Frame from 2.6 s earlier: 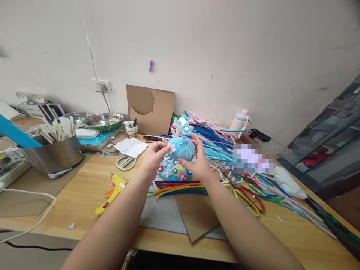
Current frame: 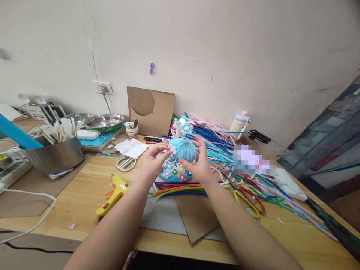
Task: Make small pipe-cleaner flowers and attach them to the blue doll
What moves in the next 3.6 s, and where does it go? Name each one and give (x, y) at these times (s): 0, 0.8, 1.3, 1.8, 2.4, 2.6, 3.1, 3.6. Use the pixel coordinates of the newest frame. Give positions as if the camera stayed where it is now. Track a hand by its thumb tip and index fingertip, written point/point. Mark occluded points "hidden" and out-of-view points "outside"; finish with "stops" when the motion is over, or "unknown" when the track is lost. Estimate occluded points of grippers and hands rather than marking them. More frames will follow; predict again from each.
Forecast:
left hand: (172, 152)/(170, 151) (172, 151)/(170, 150) (159, 150)/(161, 144) (148, 150)/(148, 148) (145, 162)/(145, 157) (158, 174)/(159, 171) (155, 174)/(155, 174) (157, 176)/(155, 177)

